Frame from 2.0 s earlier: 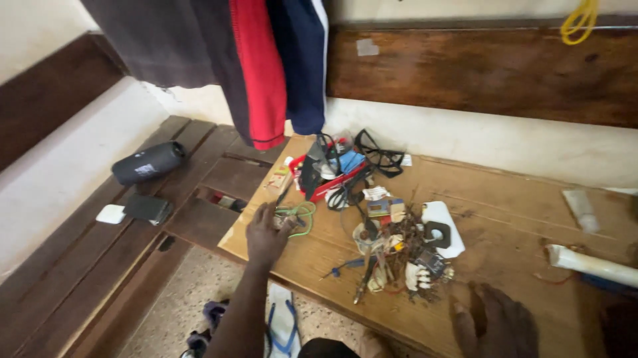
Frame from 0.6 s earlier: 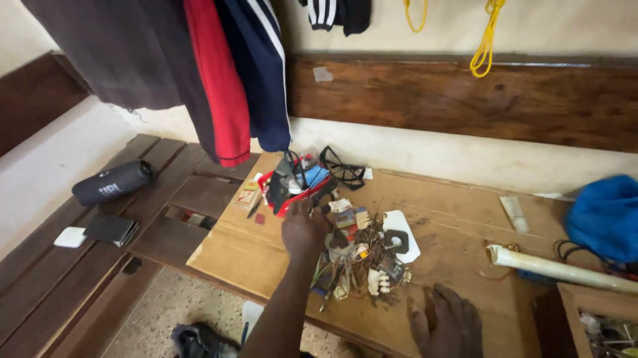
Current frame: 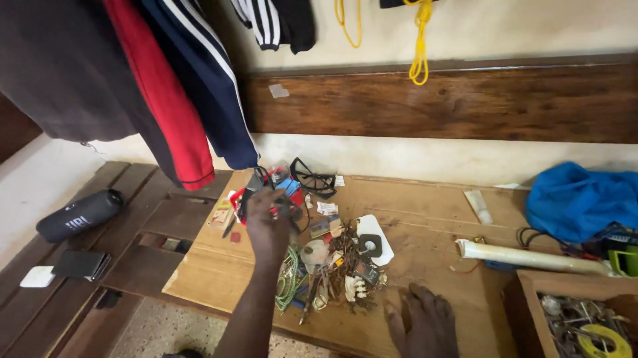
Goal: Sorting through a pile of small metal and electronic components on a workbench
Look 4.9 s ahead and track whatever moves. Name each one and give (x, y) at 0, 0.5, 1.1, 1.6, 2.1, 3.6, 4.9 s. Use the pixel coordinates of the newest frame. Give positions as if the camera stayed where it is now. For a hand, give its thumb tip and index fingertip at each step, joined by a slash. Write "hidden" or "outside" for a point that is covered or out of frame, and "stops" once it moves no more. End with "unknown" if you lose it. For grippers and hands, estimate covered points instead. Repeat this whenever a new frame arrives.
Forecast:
black power cable: (284, 209) (303, 234) (328, 188) (322, 187) (235, 165) (324, 180) (324, 180)
wooden box of metal parts: (583, 326) (583, 326) (583, 326) (583, 326) (557, 324) outside outside
long white tube with wires: (533, 260) (533, 260) (533, 260) (533, 260) (533, 260) (533, 260) (527, 248)
left hand: (290, 211)/(284, 191) (313, 234)/(311, 211) (317, 198)/(318, 178) (327, 198)/(322, 203) (243, 161)/(232, 174) (476, 337)/(472, 302) (485, 240)/(497, 228)
right hand: (391, 312)/(407, 294) (418, 328)/(438, 303) outside outside (615, 329)/(595, 314) outside outside

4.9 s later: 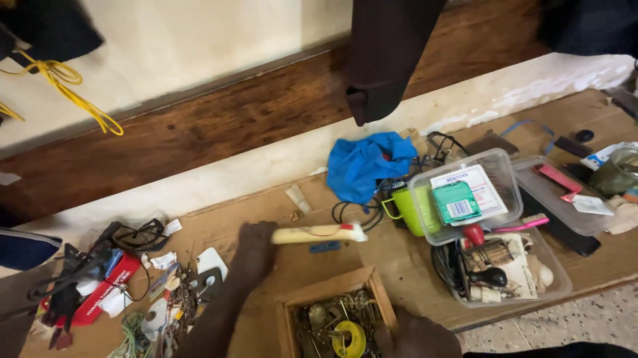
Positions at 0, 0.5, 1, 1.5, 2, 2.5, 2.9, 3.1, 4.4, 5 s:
wooden box of metal parts: (339, 326) (340, 327) (330, 327) (319, 326) (311, 331) (313, 333) (299, 330) (282, 311) (276, 313) (254, 335)
long white tube with wires: (311, 234) (257, 198) (250, 208) stops
small white squeeze tube: (298, 199) (298, 199) (301, 220) (314, 224) (270, 278) (404, 280) (397, 268) (406, 262) (404, 281) (404, 281)
small glass jar: (618, 172) (618, 172) (618, 172) (618, 172) (618, 172) (618, 172) (618, 172) (618, 172) outside outside
left hand: (273, 244)/(277, 230) (229, 218)/(229, 203) (296, 223)/(301, 212) (316, 242)/(311, 224) (275, 297)/(274, 299) outside/(391, 322) outside/(369, 351) (350, 353)/(348, 334) (349, 340)/(343, 343) outside
right hand: (386, 333)/(390, 313) (383, 333)/(393, 302) (376, 332)/(384, 307) (364, 321)/(376, 318) (345, 298)/(362, 300) (412, 319)/(405, 301) (402, 305)/(402, 278) (407, 333)/(411, 299) outside outside/(361, 335)

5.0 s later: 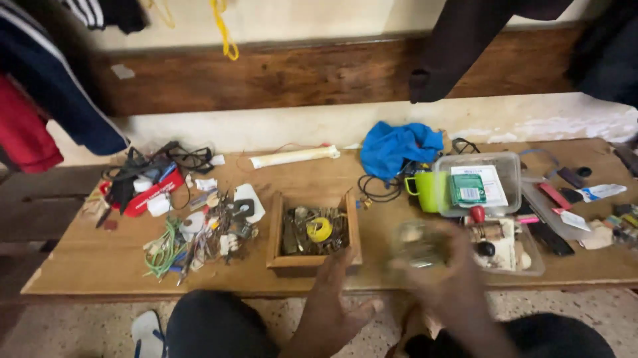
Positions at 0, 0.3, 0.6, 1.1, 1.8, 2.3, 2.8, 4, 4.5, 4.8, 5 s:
small glass jar: (421, 249) (301, 295) (287, 298) (298, 297) (308, 292) (333, 291) (332, 297) (335, 313) (340, 312) (340, 299) (339, 294)
small dark metal piece: hidden hidden (289, 306) (338, 239) hidden hidden hidden hidden hidden hidden hidden
bunch of toothpicks: hidden (298, 293) (282, 297) (295, 297) (306, 290) (333, 289) (328, 295) hidden hidden (332, 287) (333, 285)
left hand: (372, 310)/(352, 253) (309, 317)/(297, 276) (299, 319)/(281, 280) (307, 316)/(293, 279) (307, 323)/(286, 270) (323, 310)/(314, 291) (327, 311)/(319, 282) (328, 324)/(328, 310) (331, 309)/(333, 307) (331, 288)/(329, 283) (329, 287)/(328, 275)
right hand: (398, 271)/(430, 234) (300, 333)/(303, 302) (295, 322)/(298, 318) (352, 236)/(349, 234) (308, 320)/(309, 277) (334, 320)/(339, 276) (336, 320)/(335, 277) (333, 341)/(329, 305) (335, 339)/(329, 302) (332, 332)/(331, 285) (332, 327)/(334, 278)

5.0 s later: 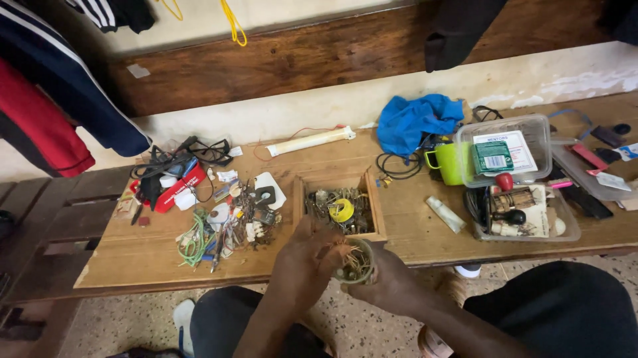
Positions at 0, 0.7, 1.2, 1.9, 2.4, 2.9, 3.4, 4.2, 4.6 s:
small glass jar: (354, 263) (357, 263) (347, 262) (356, 260) (367, 255) (357, 254) (357, 266) (363, 292) (360, 293)
bunch of toothpicks: (347, 252) (352, 256) (332, 246) (265, 229) (208, 212) hidden hidden hidden hidden
left hand: (343, 254)/(341, 244) (354, 259)/(352, 249) (330, 250)/(324, 244) (254, 229)/(255, 225) (207, 213)/(214, 213) (217, 214)/(201, 205) (333, 268)/(343, 257) (343, 299)/(349, 286) (339, 288)/(334, 292)
right hand: (351, 294)/(347, 248) (353, 292)/(345, 261) (349, 293)/(342, 249) (347, 289)/(350, 255) (359, 285)/(359, 249) (353, 282)/(350, 246) (353, 288)/(353, 248) (374, 313)/(359, 276) (363, 318)/(352, 280)

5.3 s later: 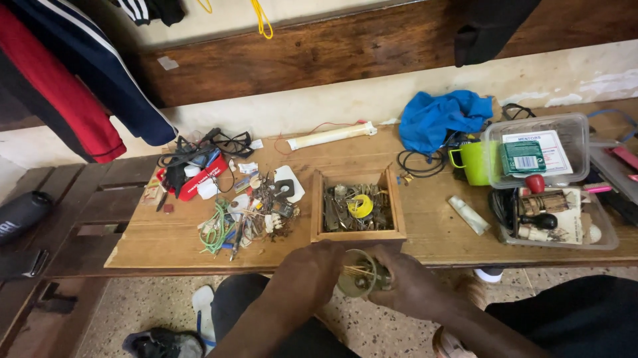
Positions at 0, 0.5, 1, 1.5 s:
small glass jar: (359, 273) (369, 258) (364, 260) (361, 264)
few loose toothpicks: (355, 270) (293, 207) hidden hidden
left hand: (334, 269)/(342, 259) (282, 225)/(290, 225) (272, 213)/(270, 198) (344, 263)/(347, 254)
right hand: (372, 298)/(364, 261) (372, 290)/(371, 244) (370, 285)/(365, 243) (372, 287)/(364, 252)

